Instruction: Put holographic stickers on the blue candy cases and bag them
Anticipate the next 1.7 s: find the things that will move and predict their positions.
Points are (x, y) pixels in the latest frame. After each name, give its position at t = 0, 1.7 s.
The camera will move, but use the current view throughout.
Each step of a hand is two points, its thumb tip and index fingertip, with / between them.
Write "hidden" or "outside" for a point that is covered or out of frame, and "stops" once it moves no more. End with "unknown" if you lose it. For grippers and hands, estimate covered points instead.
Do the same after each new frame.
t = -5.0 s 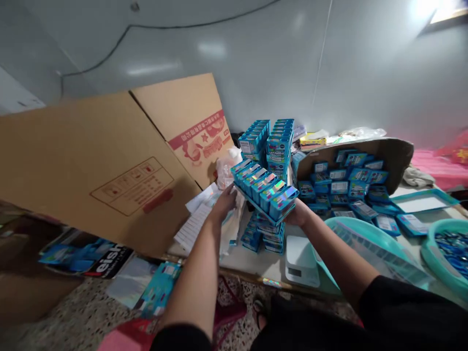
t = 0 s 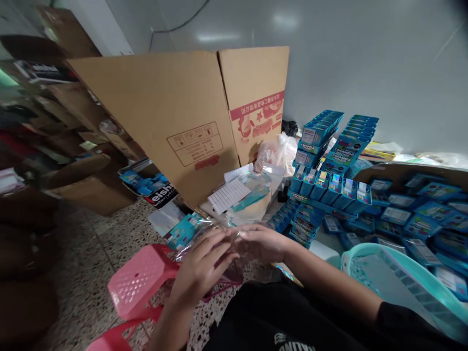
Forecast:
clear plastic bag: (214, 244) (252, 247)
right hand: (240, 235)/(227, 235) (338, 217)/(352, 189)

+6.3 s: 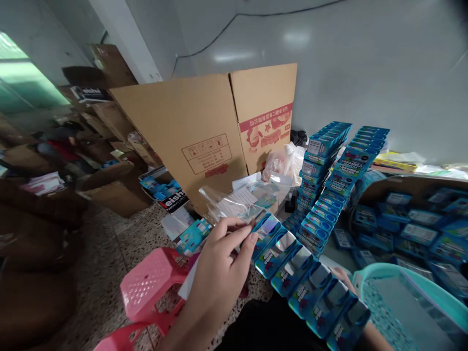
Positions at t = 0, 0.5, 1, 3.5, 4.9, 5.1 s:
tray of blue candy cases: hidden (296, 276) (295, 281) (275, 281) (269, 297) (270, 293)
clear plastic bag: (235, 207) (227, 207) (228, 215) (266, 217) (259, 225) (262, 225)
left hand: (253, 235)/(258, 229) (243, 226)/(242, 229) (240, 227)/(240, 229) (254, 244)/(259, 223) (243, 257)/(246, 248) (247, 256)/(253, 258)

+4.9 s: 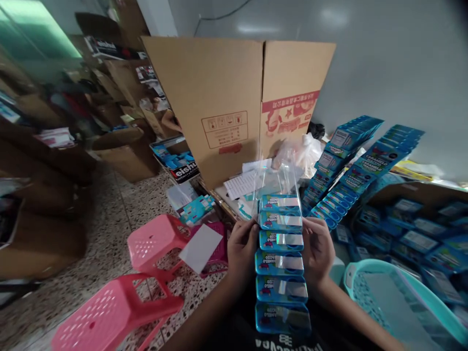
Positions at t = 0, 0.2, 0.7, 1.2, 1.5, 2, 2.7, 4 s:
tray of blue candy cases: (282, 261) (282, 259) (290, 258) (321, 246) (333, 238) (325, 232) (330, 230) (337, 230)
clear plastic bag: (279, 200) (280, 201) (288, 200) (335, 196) (351, 199) stops
left hand: (259, 225)/(261, 220) (263, 226)/(266, 230) (268, 234)/(267, 238) (305, 221)/(302, 228) (324, 217)/(318, 215) (309, 216)/(310, 216) (313, 210)/(314, 214) (309, 227)/(320, 209)
right hand: (303, 228)/(300, 223) (306, 230)/(303, 227) (320, 228)/(314, 233) (357, 232)/(348, 236) (369, 231)/(360, 236) (359, 233)/(351, 238) (359, 234)/(353, 240) (359, 244)/(363, 235)

